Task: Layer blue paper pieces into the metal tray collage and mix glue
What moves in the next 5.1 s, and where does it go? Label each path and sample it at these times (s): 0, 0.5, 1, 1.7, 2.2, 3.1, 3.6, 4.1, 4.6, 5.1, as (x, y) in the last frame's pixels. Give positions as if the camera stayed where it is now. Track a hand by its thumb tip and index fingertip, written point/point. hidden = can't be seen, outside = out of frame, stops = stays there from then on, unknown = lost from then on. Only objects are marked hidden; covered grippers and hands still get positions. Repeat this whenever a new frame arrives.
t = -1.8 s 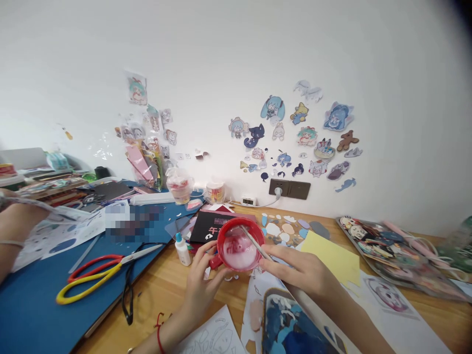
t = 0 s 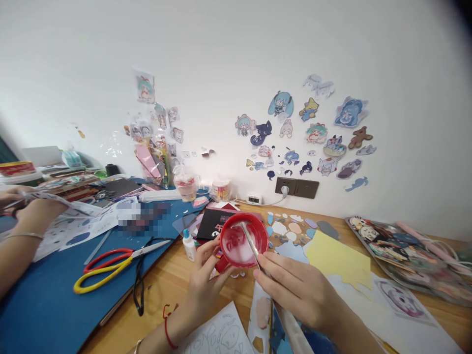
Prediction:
red plastic cup with handle: (243, 240) (242, 239) (244, 242) (247, 245) (247, 244) (246, 243) (246, 243) (247, 244) (259, 257) (259, 256)
long metal spoon: (265, 275) (278, 269) (287, 262) (310, 247) (319, 238) outside outside (417, 353) (423, 318) (301, 254)
left hand: (230, 262)/(228, 255) (230, 260)/(226, 254) (229, 262)/(226, 259) (232, 266)/(231, 263) (236, 265)/(231, 259) (237, 264)/(230, 266) (237, 264)/(232, 261) (238, 264)/(232, 263) (244, 279)/(239, 273) (244, 280)/(239, 276)
right hand: (272, 285)/(256, 274) (289, 284)/(273, 285) (301, 281)/(279, 273) (290, 245)/(284, 250) (306, 231)/(301, 237) (391, 335)/(384, 338) outside unknown

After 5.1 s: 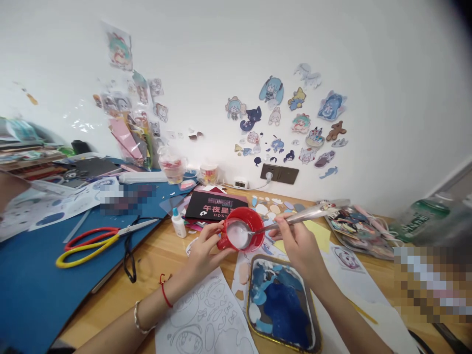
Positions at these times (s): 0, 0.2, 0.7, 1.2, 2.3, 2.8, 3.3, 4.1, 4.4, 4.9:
red plastic cup with handle: (244, 229) (241, 226) (227, 227) (165, 254) (157, 247) (156, 243) stops
long metal spoon: (279, 225) (275, 220) (264, 208) (197, 219) (185, 216) (184, 211) stops
thin yellow paintbrush: (357, 309) (357, 309) (357, 309) (357, 309) (357, 309) (357, 309) (353, 291) (282, 284) (280, 282) (278, 287)
left hand: (231, 248)/(226, 245) (229, 243)/(224, 240) (213, 240)/(207, 242) (157, 277)/(149, 272) (152, 264)/(129, 257) (170, 262)/(155, 246) (257, 237)/(257, 240) (257, 247)/(259, 246) (256, 248)/(259, 247) (257, 250)/(259, 250)
right hand: (279, 219)/(276, 221) (272, 216)/(273, 217) (274, 223)/(273, 212) (279, 254)/(273, 239) (244, 245)/(236, 229) (305, 236)/(297, 235) (342, 289)/(340, 292) (274, 291)/(270, 295) (273, 289)/(269, 293) (271, 292)/(271, 297)

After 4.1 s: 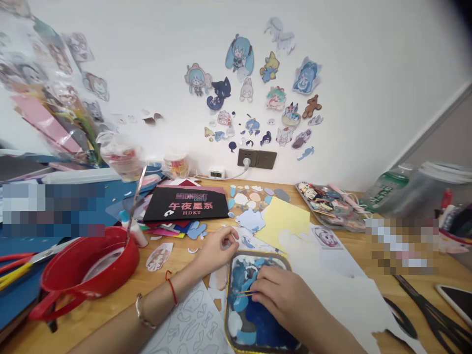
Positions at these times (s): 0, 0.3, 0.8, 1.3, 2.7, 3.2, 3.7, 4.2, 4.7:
thin yellow paintbrush: (262, 293) (260, 292) (257, 299) (259, 299) (268, 276) (268, 268) (268, 267) (267, 266) (266, 261)
right hand: (255, 294)/(251, 299) (254, 292)/(250, 297) (251, 296)/(252, 301) (262, 301)/(258, 312) (267, 275)/(263, 282) (268, 270)/(262, 274) (265, 264)/(261, 272) (265, 264)/(258, 270) (263, 263)/(257, 262)

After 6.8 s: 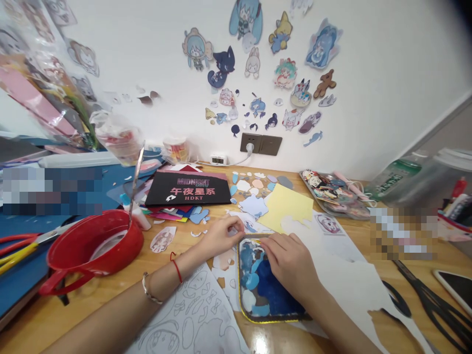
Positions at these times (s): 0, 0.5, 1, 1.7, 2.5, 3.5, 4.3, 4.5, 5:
thin yellow paintbrush: (268, 245) (273, 246) (277, 245) (277, 248) (273, 251) (282, 244) (277, 255) (276, 257) (275, 259)
right hand: (265, 243)/(260, 246) (271, 243)/(268, 247) (276, 244)/(272, 245) (275, 248)/(272, 249) (272, 250)/(267, 251) (281, 244)/(278, 244) (279, 252)/(275, 255) (278, 254)/(272, 257) (275, 260)/(269, 256)

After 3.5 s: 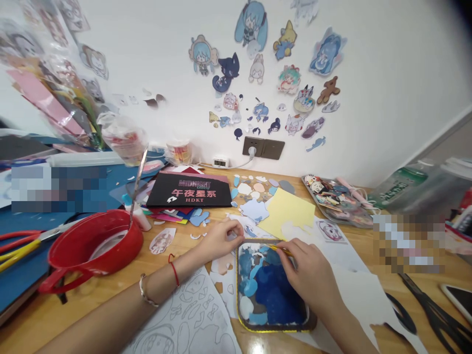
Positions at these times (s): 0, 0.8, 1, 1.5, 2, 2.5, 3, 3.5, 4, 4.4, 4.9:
thin yellow paintbrush: (282, 250) (277, 261) (276, 264) (274, 265) (279, 257) (282, 256) (280, 255) (278, 256) (277, 254) (274, 255) (274, 257)
right hand: (280, 250)/(277, 250) (279, 259)/(274, 261) (277, 261)/(271, 263) (274, 266)/(268, 262) (280, 259)/(278, 256) (283, 257)/(278, 251) (284, 257)/(280, 253) (281, 255)/(275, 257) (281, 254)/(275, 250) (280, 254)/(274, 256) (280, 257)/(275, 258)

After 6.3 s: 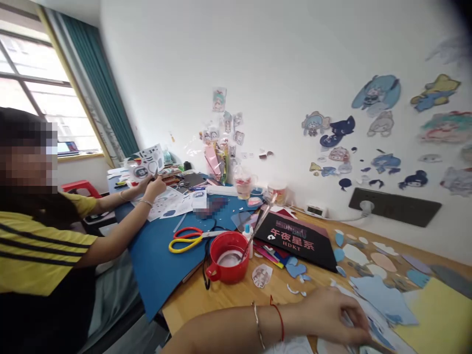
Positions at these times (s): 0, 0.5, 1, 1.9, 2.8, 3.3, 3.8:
left hand: (373, 342)/(367, 330) (370, 340)/(365, 331) (364, 335)/(364, 334) stops

